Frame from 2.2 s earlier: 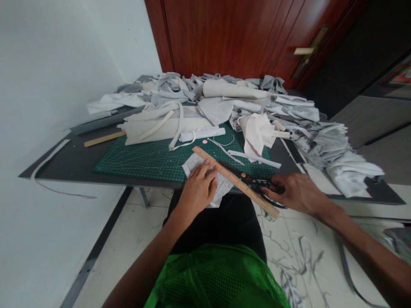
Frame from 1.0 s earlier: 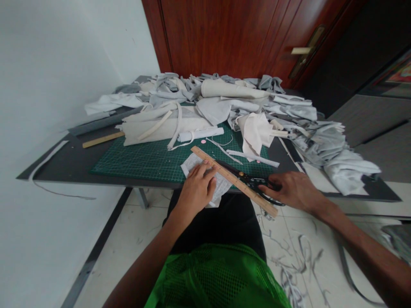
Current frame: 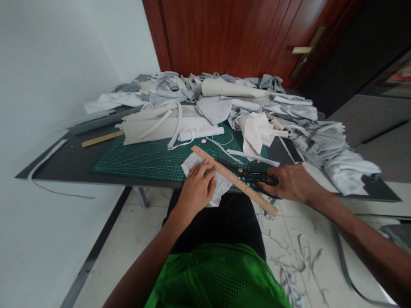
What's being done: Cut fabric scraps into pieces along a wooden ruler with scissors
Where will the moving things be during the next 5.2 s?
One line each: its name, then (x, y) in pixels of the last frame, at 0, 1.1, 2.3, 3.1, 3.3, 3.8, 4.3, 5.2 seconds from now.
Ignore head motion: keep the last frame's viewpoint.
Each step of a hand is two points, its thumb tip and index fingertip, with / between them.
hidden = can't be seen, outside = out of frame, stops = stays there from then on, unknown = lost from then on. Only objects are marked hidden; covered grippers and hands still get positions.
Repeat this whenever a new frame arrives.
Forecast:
black tailor scissors: (247, 175) (242, 171) (237, 168) (234, 163) (234, 163) (232, 164) (232, 161) (234, 169)
right hand: (260, 182)/(274, 183) (253, 177)/(268, 181) (247, 172)/(260, 175) (244, 170)/(257, 171) (243, 170)/(256, 172) (240, 171)/(254, 173) (242, 167)/(255, 173) (243, 174)/(256, 180)

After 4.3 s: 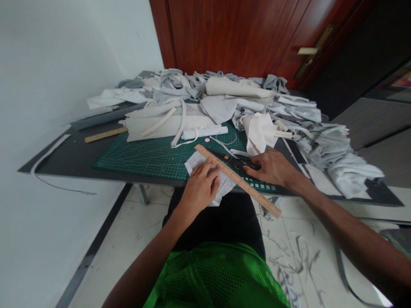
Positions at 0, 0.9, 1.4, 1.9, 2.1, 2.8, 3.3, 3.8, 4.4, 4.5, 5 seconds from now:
black tailor scissors: (234, 161) (237, 168) (236, 170) (236, 170) (236, 169) (237, 166) (237, 163) (237, 162) (234, 160) stops
right hand: (244, 167)/(258, 173) (245, 174)/(259, 180) (245, 177)/(260, 183) (245, 176)/(260, 182) (244, 175)/(261, 182) (245, 173)/(260, 179) (248, 168)/(262, 169) (247, 168)/(260, 171) (244, 167)/(258, 171) (244, 167)/(258, 171) (241, 166)/(254, 168)

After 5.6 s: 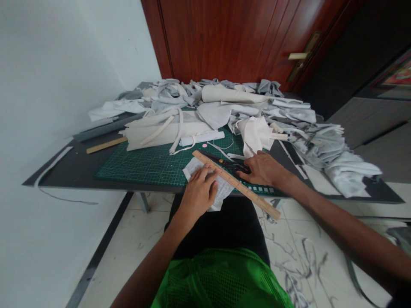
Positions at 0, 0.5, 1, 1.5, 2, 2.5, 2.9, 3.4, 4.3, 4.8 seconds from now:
black tailor scissors: (228, 164) (227, 159) (234, 155) stops
wooden ruler: (236, 183) (235, 183) (234, 184) (225, 178) (221, 176) (227, 178) (232, 182) stops
light grey fabric scrap: (213, 183) (212, 183) (212, 184) (203, 182) (203, 183) (207, 184) (209, 183) stops
left hand: (216, 182)/(219, 173) (214, 182)/(219, 172) (213, 181)/(218, 172) (210, 181)/(214, 176) (210, 182)/(215, 177) (212, 182)/(218, 173) (215, 178)/(220, 175) (210, 173)/(225, 170) (208, 178)/(219, 169) (208, 181)/(219, 171)
right hand: (238, 171)/(248, 172) (235, 167)/(247, 169) (248, 162)/(249, 161) (200, 172)/(196, 156) (200, 173)/(194, 160) (235, 196)/(225, 179) (239, 193)/(232, 184) (240, 191)/(231, 185) (244, 195)/(234, 183) (257, 207)/(245, 193)

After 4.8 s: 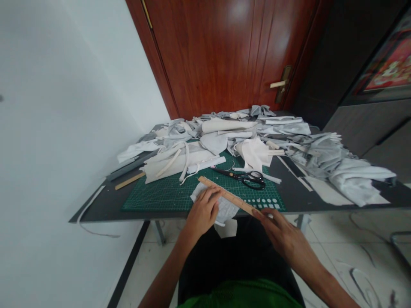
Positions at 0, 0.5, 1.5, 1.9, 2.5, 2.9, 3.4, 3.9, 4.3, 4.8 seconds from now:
black tailor scissors: (240, 177) (240, 177) (240, 177) (240, 177) (238, 176) (241, 176) (287, 203) (284, 222) (285, 225) (299, 228)
left hand: (216, 202)/(225, 192) (217, 202)/(224, 194) (216, 200)/(223, 193) (217, 200)/(224, 193) (223, 194)/(223, 196) (223, 193)/(222, 196) (226, 193)/(228, 196) (225, 195)/(235, 198) (236, 198)/(240, 197) (238, 200)/(238, 200)
right hand: (267, 225)/(253, 212) (262, 225)/(250, 213) (270, 210)/(252, 194) (269, 203)/(253, 194) (252, 179)/(254, 177) (255, 179)/(259, 176) (295, 214)/(299, 214) (307, 233)/(314, 232) (306, 237)/(310, 233) (309, 240)/(313, 242)

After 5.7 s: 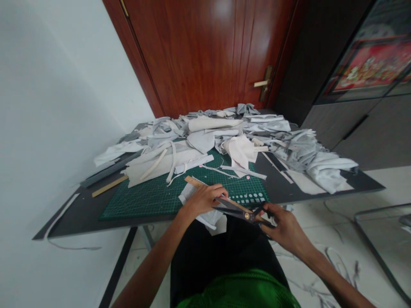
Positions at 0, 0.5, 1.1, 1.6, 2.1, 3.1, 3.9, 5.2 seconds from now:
black tailor scissors: (251, 217) (247, 233) (276, 221) (278, 219) (280, 219) (268, 213) (263, 213) (260, 210)
light grey fabric scrap: (205, 210) (206, 213) (207, 209) (207, 208) (199, 200) stops
left hand: (225, 198)/(225, 199) (226, 198)/(225, 198) (227, 196)/(226, 198) (224, 195)/(225, 197) (223, 208)/(226, 201) (225, 213)/(225, 200) stops
right hand: (263, 222)/(261, 216) (263, 222)/(261, 218) (287, 225)/(287, 223) (288, 226)/(295, 228) (293, 229)/(294, 220) (285, 218)/(291, 218) (277, 217)/(283, 217) (273, 215)/(284, 219)

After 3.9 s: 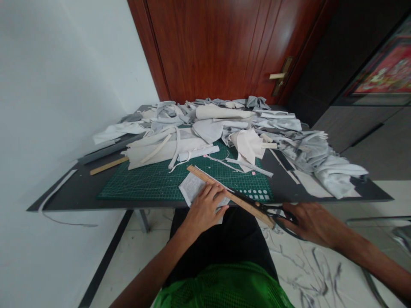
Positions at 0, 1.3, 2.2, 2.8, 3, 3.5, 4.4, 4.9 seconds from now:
black tailor scissors: (265, 210) (262, 207) (258, 204) (258, 203) (256, 201) (252, 199) (248, 197) (246, 196)
right hand: (280, 215)/(284, 216) (275, 213)/(285, 218) (269, 209)/(280, 212) (271, 208)/(281, 213) (271, 207)/(281, 212) (266, 205)/(274, 207) (261, 204)/(271, 206) (257, 202)/(269, 206)

